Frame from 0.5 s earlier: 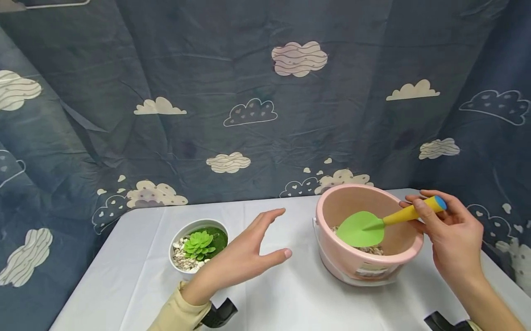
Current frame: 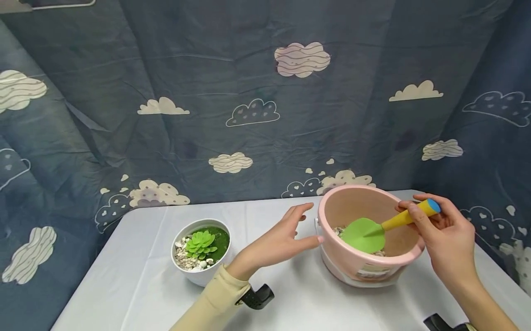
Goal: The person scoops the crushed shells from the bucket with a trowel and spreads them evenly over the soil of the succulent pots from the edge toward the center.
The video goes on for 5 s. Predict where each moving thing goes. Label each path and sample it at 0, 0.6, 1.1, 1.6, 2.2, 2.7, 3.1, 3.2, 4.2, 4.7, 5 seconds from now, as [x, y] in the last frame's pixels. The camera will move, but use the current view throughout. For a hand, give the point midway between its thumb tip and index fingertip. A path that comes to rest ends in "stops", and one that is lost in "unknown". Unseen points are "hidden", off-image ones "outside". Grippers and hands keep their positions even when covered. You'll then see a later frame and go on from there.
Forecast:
green trowel with yellow handle: [386, 225] [385, 229] [386, 233] [377, 233] [383, 209] [375, 211] [366, 210] [361, 213] stops
left hand: [326, 219] [341, 218] [344, 213] stops
right hand: [416, 202] [412, 205] [403, 208] [387, 212] [395, 200] [388, 193] [380, 188] [377, 189] [373, 189] [372, 193] [372, 193]

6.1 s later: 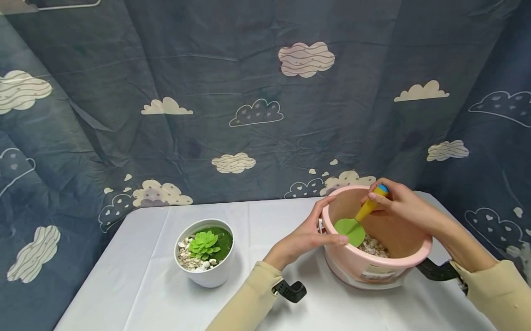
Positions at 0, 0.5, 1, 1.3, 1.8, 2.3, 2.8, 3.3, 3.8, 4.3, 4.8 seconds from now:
green trowel with yellow handle: [361, 216] [361, 222] [368, 226] [369, 224] [381, 225] [392, 223] [399, 221] [400, 219] [401, 217] [385, 220] [370, 216]
scoop of crushed shells: hidden hidden hidden [357, 247] [359, 244] [359, 237] [362, 232] [361, 228] [359, 226] [345, 228] [331, 228]
left hand: [347, 215] [347, 216] [347, 216] [347, 216] [347, 215] [347, 215] [345, 214] [345, 213] [336, 215] [319, 216] [305, 219]
right hand: [373, 197] [370, 201] [369, 201] [374, 194] [398, 191] [421, 193] [433, 194] [442, 194] [443, 193] [427, 195] [410, 189]

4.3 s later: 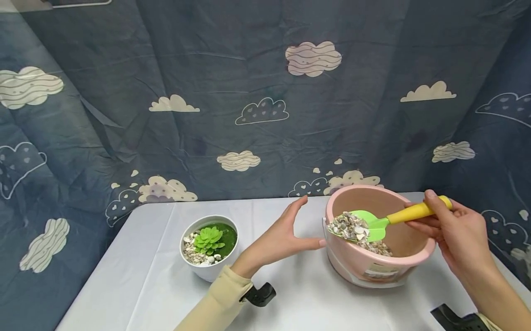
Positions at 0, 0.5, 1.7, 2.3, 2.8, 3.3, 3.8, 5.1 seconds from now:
green trowel with yellow handle: [389, 220] [374, 216] [335, 211] [326, 214] [321, 216] [306, 220] [284, 218] [243, 219]
scoop of crushed shells: [348, 227] [335, 227] [300, 225] [291, 230] [287, 233] [273, 237] [249, 235] [212, 230]
left hand: [324, 215] [309, 218] [255, 216] [216, 227] [207, 235] [209, 241] unknown
right hand: [432, 195] [415, 190] [371, 184] [360, 185] [353, 186] [339, 189] [320, 188] [275, 193]

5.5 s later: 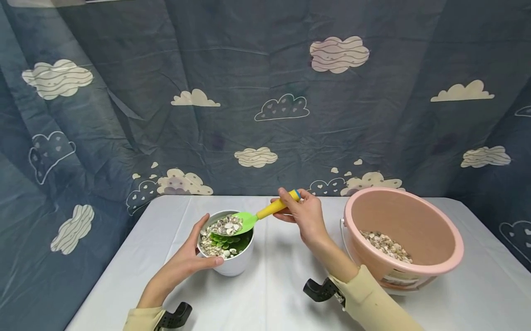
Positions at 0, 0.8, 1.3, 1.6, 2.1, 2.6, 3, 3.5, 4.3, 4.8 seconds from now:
green trowel with yellow handle: [256, 217] [253, 217] [253, 216] [252, 216] [252, 216] [255, 215] [255, 216] [264, 209] [269, 205] [265, 202]
scoop of crushed shells: [226, 225] [223, 223] [224, 222] [223, 222] [223, 224] [225, 222] [226, 221] [235, 214] [242, 209] [239, 206]

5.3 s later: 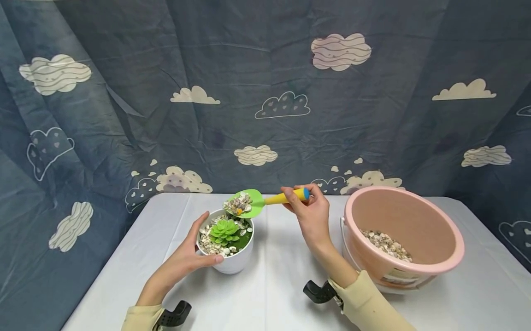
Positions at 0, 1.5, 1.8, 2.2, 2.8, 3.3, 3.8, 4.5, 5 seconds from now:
green trowel with yellow handle: [265, 201] [269, 203] [270, 203] [271, 205] [272, 206] [275, 205] [278, 206] stops
scoop of crushed shells: [238, 204] [242, 208] [242, 209] [244, 211] [246, 213] [247, 213] [251, 215] stops
right hand: [296, 190] [299, 189] [300, 191] [300, 193] [302, 194] [306, 191] [308, 192] [306, 190] [302, 189]

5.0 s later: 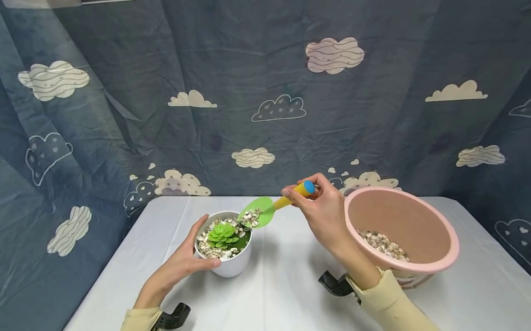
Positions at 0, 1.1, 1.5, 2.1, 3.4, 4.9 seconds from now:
green trowel with yellow handle: [275, 205] [279, 208] [277, 206] [276, 211] [286, 209] [344, 200]
left hand: [222, 234] [222, 235] [222, 235] [223, 235] [222, 235] [223, 220]
right hand: [298, 189] [303, 190] [300, 190] [295, 196] [315, 199] [394, 190]

